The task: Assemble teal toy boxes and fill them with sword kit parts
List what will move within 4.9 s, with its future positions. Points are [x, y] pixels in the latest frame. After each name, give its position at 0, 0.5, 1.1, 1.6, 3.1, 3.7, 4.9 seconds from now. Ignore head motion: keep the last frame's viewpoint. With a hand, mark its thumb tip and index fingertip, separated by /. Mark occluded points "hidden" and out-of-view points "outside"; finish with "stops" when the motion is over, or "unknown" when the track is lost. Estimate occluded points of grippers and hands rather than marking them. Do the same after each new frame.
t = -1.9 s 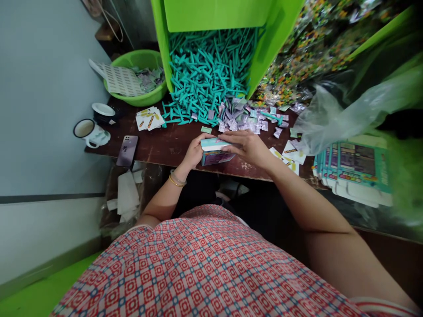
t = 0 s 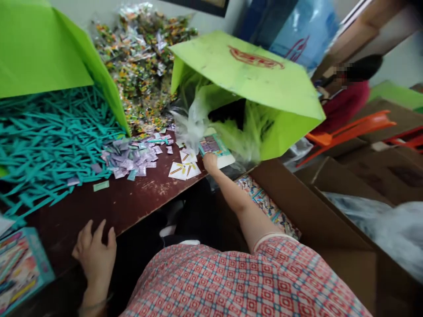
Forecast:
teal toy box: [217, 147] [215, 146] [142, 184] [147, 188] [129, 252] [132, 252] [112, 215]
white instruction card: [176, 171] [176, 171] [176, 171] [176, 171] [176, 171] [176, 171] [172, 191]
left hand: [111, 229]/[106, 217] [122, 223]/[122, 214] [112, 218]/[119, 208] [139, 186]/[133, 190] [100, 235]/[110, 224] [94, 245]/[110, 236] [133, 223]/[136, 215]

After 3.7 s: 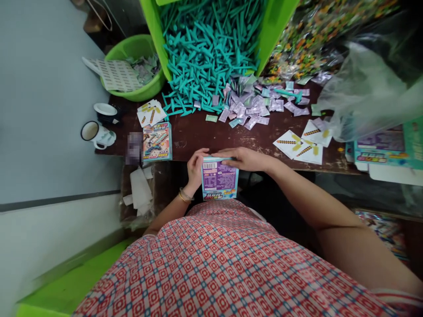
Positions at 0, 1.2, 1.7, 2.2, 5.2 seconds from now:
teal toy box: [219, 178] [215, 142] [201, 140] [217, 144] [215, 135]
white instruction card: [289, 144] [270, 154] hidden hidden hidden
small purple sachet: hidden hidden [248, 119] [247, 158] hidden
large clear plastic bag: [367, 97] [367, 97] [367, 97] [367, 97] outside
left hand: [199, 154]/[207, 156] [228, 158]/[231, 154] [190, 133]/[189, 146] [212, 142]/[214, 147] unknown
right hand: [221, 164]/[210, 157] [278, 164]/[269, 162] [240, 127]/[232, 120] [257, 162]/[248, 159] [366, 5]/[351, 10]

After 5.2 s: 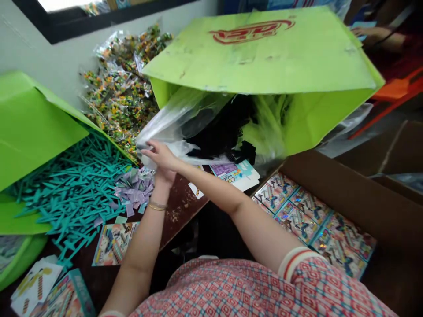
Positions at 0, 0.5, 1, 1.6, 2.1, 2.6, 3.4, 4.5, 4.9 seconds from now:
teal toy box: [116, 244] [116, 244] [116, 244] [116, 244] [99, 265] [104, 265] [118, 248] stops
large clear plastic bag: [169, 132] [148, 130] [152, 158] stops
black plastic sword base plate: hidden hidden hidden hidden hidden hidden [196, 167] hidden [119, 238]
small purple sachet: hidden hidden hidden hidden [164, 192] [178, 198] [173, 198] stops
right hand: [142, 145]/[141, 145] [241, 155]/[249, 145] unknown

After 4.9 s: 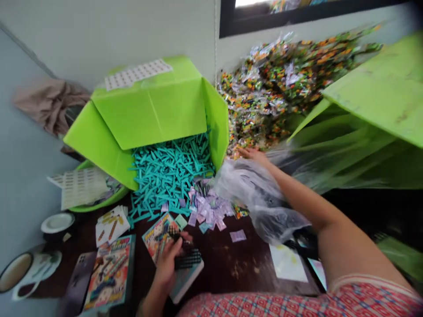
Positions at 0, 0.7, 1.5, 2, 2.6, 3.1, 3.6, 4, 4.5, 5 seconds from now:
teal toy box: [169, 251] [169, 251] [169, 251] [169, 251] [169, 251] [169, 285] [178, 252] [185, 253] [181, 251] [183, 250]
black plastic sword base plate: [185, 254] [199, 255] [179, 273] [185, 276] [203, 241] [206, 251] [169, 279] [167, 265] [173, 259] [159, 278]
clear packet of colorful blocks: [243, 152] [189, 277] [170, 279] [184, 272] [199, 236] [202, 270] hidden hidden hidden hidden
teal plastic stick tool: hidden hidden [195, 237] [165, 280] [206, 261] [222, 315] hidden hidden hidden hidden
left hand: [184, 238]/[185, 236] [189, 259]/[188, 251] [164, 266]/[169, 254] [178, 270]/[176, 255] [205, 299]/[193, 260] [144, 301]/[141, 293] [151, 264]/[157, 257] [150, 251]/[153, 250] [150, 255]/[155, 250] [157, 250]/[158, 254]
right hand: [242, 156]/[238, 149] [190, 279]/[187, 259] [198, 240]/[201, 234] [186, 275]/[194, 238] [209, 244]/[211, 224] [212, 281]/[207, 233] [167, 288]/[168, 245] [158, 266]/[157, 246] [176, 257]/[167, 245] [162, 276]/[153, 269]

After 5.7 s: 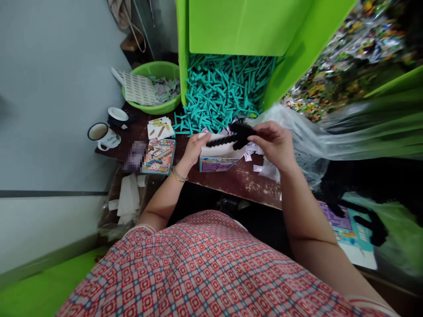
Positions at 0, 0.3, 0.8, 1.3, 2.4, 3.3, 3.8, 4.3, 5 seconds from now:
teal toy box: [220, 156] [219, 155] [223, 153] [223, 158] [221, 160] [168, 149] [173, 150] stops
large clear plastic bag: [301, 141] [301, 141] [301, 141] [301, 141] [301, 141] [301, 141] [301, 141] [301, 141] [303, 122]
black plastic sword base plate: [235, 136] [218, 153] [220, 156] [223, 161] hidden hidden hidden hidden hidden
left hand: [213, 132]/[210, 140] [221, 129]/[215, 139] [216, 147]/[214, 145] [220, 160]/[219, 154] [210, 165]/[214, 156] [179, 159]/[167, 146] [243, 175]/[244, 164] [279, 206]/[290, 203] [285, 158]/[298, 141]
right hand: [245, 136]/[248, 130] [228, 151]/[222, 153] [250, 140]/[236, 137] [234, 151]/[230, 138] [228, 165]/[220, 153] [317, 198]/[326, 194] [360, 214]/[355, 209] unknown

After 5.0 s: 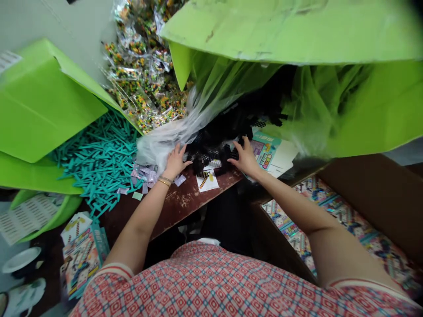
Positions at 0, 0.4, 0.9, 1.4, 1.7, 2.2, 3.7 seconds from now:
large clear plastic bag: [169, 139] [168, 136] [207, 124] [249, 112] [247, 113] [231, 110] hidden
left hand: [190, 162]/[186, 146] [149, 158]/[149, 156] [180, 185]/[184, 172] [223, 201]/[227, 186] [222, 172]/[225, 164] [202, 153]/[203, 146] unknown
right hand: [228, 159]/[232, 142] [217, 156]/[219, 140] unknown

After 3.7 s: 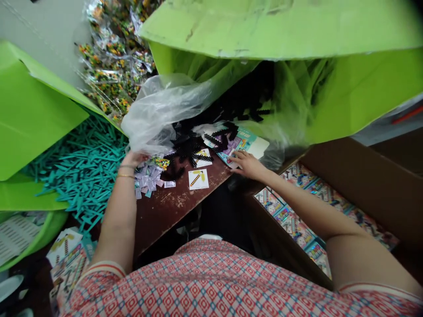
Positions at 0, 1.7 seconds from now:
right hand: [234, 164]/[230, 156] [190, 105]/[186, 101]

